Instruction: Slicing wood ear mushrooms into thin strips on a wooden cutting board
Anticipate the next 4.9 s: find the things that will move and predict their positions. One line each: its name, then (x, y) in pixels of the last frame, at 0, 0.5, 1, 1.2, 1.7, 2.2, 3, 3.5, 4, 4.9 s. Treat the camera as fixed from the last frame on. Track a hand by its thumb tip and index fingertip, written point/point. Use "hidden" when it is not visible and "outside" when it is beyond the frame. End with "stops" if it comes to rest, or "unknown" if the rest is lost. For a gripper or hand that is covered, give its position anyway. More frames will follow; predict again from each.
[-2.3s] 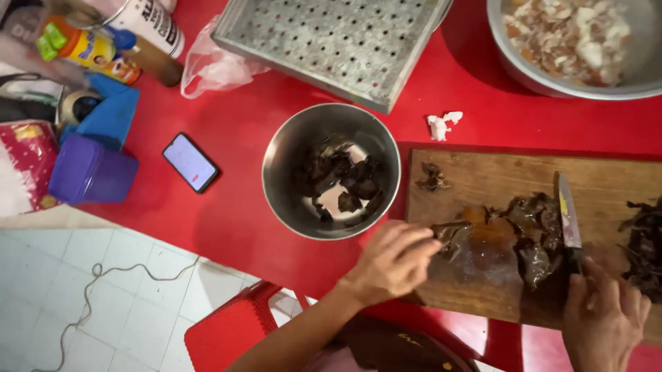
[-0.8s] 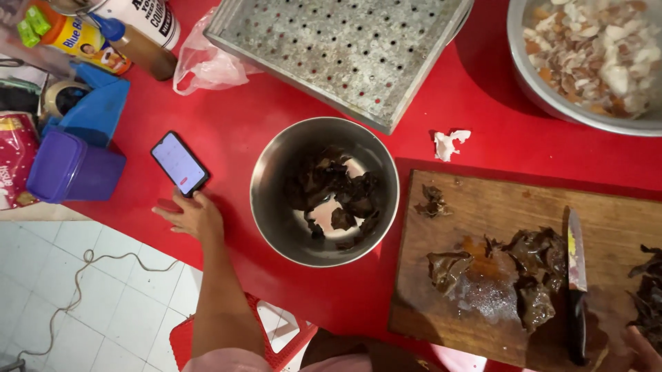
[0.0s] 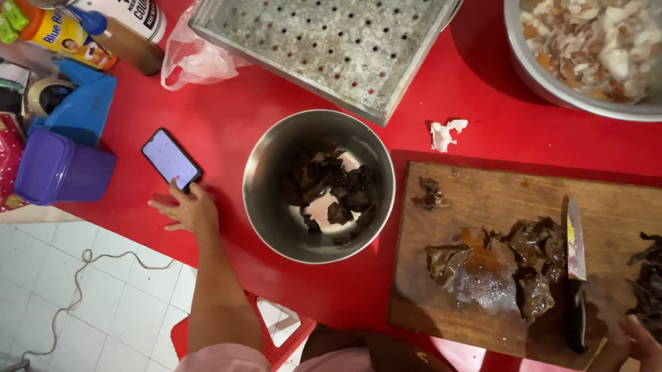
black-handled kitchen knife: (576, 274) (576, 274) (576, 274) (576, 274) (584, 284) (606, 332) (648, 345) outside outside outside
large wood ear mushroom piece: (538, 243) (538, 243) (538, 243) (538, 243) (538, 243) (538, 243) (528, 250) (557, 235) (585, 275) (570, 290)
dark wood ear mushroom piece: (535, 293) (535, 293) (535, 293) (535, 293) (535, 293) (527, 285) (561, 287) (561, 287) (561, 287) (528, 271)
left hand: (191, 187)/(174, 179) (192, 188)/(177, 180) (165, 187)/(137, 188) (269, 221)/(238, 193) (561, 326)/(526, 286) (505, 281)/(506, 276) (531, 239)/(532, 235) (555, 246)/(571, 225) (572, 286)/(585, 277) (500, 280)/(503, 265)
right hand: (577, 310)/(602, 322) (630, 337)/(636, 323) (647, 342)/(654, 328) (607, 342)/(618, 324) (584, 326)/(598, 320) (586, 364)/(600, 360) (608, 367)/(616, 355) outside/(643, 357) outside/(630, 371) (615, 344)/(636, 328)

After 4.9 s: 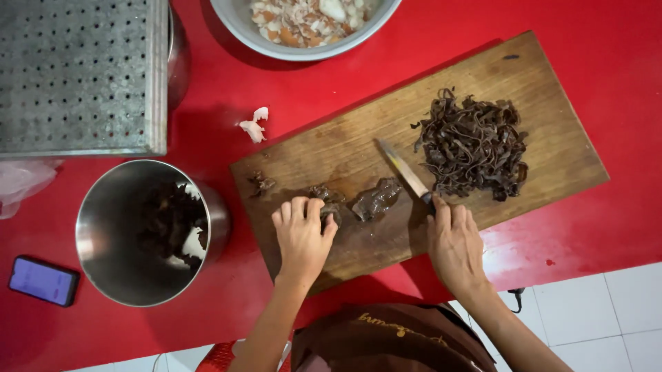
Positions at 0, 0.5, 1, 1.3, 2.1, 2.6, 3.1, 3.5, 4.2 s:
large wood ear mushroom piece: (376, 198) (378, 193) (393, 187) (387, 200) (358, 208) (378, 204) (379, 209) (370, 206) (383, 206)
dark wood ear mushroom piece: (327, 205) (324, 201) (352, 210) (342, 207) (332, 192) stops
left hand: (330, 220)/(319, 209) (327, 209)/(318, 197) (343, 200)/(339, 200) (340, 207)/(335, 197) (351, 211)/(348, 193) (370, 211)/(364, 196) (372, 217)/(370, 209) (368, 216)/(366, 210) (375, 214)/(379, 212)
right hand: (430, 219)/(436, 198) (371, 219)/(374, 201) (411, 189)/(408, 193) (397, 193)/(397, 196) (363, 202)/(361, 191) (374, 212)/(377, 189) (386, 205)/(387, 205) (377, 222)/(385, 211) (386, 218)/(387, 206)

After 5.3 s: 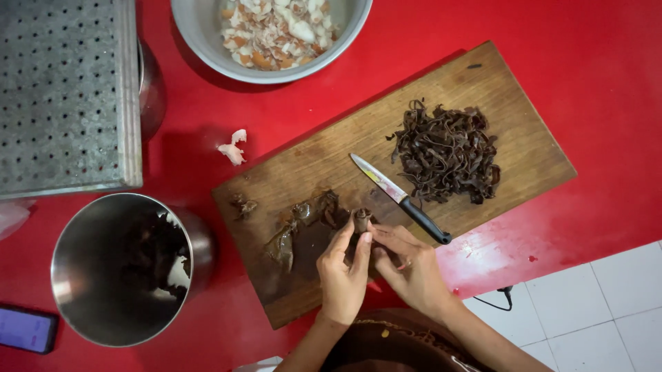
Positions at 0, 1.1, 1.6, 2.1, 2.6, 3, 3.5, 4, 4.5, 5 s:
black-handled kitchen knife: (400, 197) (422, 242) (425, 250) (424, 248) (419, 248) (418, 245) (420, 248) (418, 251) (408, 238) (418, 252)
large wood ear mushroom piece: (361, 221) (372, 220) (385, 217) (382, 214) (382, 214) (382, 213) (382, 214) (380, 215) stops
left hand: (364, 237)/(355, 220) (384, 219)/(372, 221) (387, 221)/(384, 219) (388, 219)/(383, 221) (388, 220)/(384, 221) (388, 220)/(383, 222) (388, 219)/(383, 221) (384, 222)/(383, 220) stops
right hand: (377, 254)/(366, 228) (431, 275)/(428, 262) (427, 279)/(428, 272) (426, 280)/(433, 283) (420, 277)/(434, 286) (420, 276)/(434, 282) (419, 277)/(432, 284) (418, 279)/(431, 287) (410, 268)/(420, 271) (417, 279)/(433, 286)

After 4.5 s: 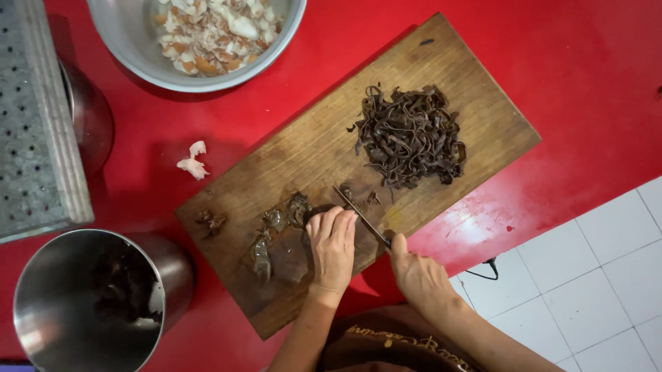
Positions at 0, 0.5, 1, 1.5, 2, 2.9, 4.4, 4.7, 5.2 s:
black-handled kitchen knife: (376, 234) (386, 243) (384, 242) (394, 231) (384, 248) (388, 249) (385, 249) (382, 247) (386, 255)
large wood ear mushroom piece: (349, 208) (346, 212) (347, 210) (346, 211) (344, 218) (347, 215) (348, 219) (348, 217) (346, 224)
left hand: (356, 218)/(353, 214) (352, 220)/(349, 217) (353, 218)/(352, 214) (352, 221)/(350, 218) (351, 224)/(345, 217) (352, 229)/(353, 224) (350, 231)/(350, 225) (350, 234)/(348, 225) (345, 239)/(347, 235)
right hand: (391, 258)/(401, 259) (398, 269)/(414, 273) (393, 266)/(407, 264) (403, 259)/(413, 257) (395, 270)/(409, 276) (400, 268)/(409, 269) (397, 270)/(410, 270) (391, 265)/(398, 258) (397, 278)/(413, 279)

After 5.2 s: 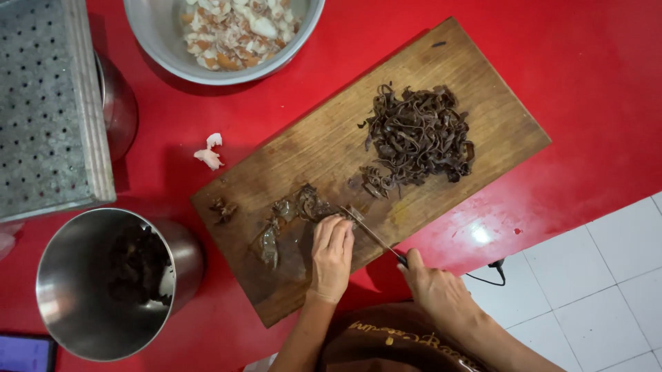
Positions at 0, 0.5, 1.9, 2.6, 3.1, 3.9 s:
black-handled kitchen knife: (389, 249) (376, 240) (402, 233) (377, 244) (386, 245) (391, 237)
large wood ear mushroom piece: (351, 216) (350, 216) (349, 218) (348, 216) (350, 218) (372, 184)
left hand: (349, 229)/(351, 225) (353, 229)/(353, 223) (355, 227)/(352, 223) (349, 230)/(352, 227) (344, 228)/(346, 227) (305, 211)/(282, 211)
right hand: (399, 271)/(415, 273) (386, 257)/(393, 250) (408, 258)/(421, 261) (386, 262)/(391, 251) (395, 264)/(408, 266) (400, 253)/(407, 238)

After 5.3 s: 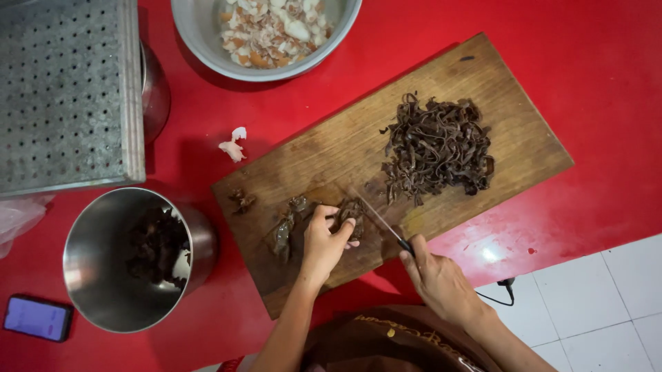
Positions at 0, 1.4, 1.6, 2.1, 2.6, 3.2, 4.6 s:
black-handled kitchen knife: (395, 236) (405, 201) (401, 202) (394, 207) (406, 199) (396, 200) (403, 253)
dark wood ear mushroom piece: (350, 218) (367, 229) (370, 226) (362, 226) (371, 231) (374, 233) (365, 228)
left hand: (351, 220)/(342, 216) (370, 228)/(371, 225) (372, 229)/(372, 223) (364, 227)/(360, 217) (373, 234)/(369, 226) (376, 244)/(367, 237) (378, 230)/(374, 226)
right hand: (403, 256)/(414, 258) (381, 239)/(387, 219) (380, 236)/(391, 236) (372, 245)/(379, 239) (370, 240)/(380, 220) (375, 239)/(378, 230) (424, 282)/(425, 280)

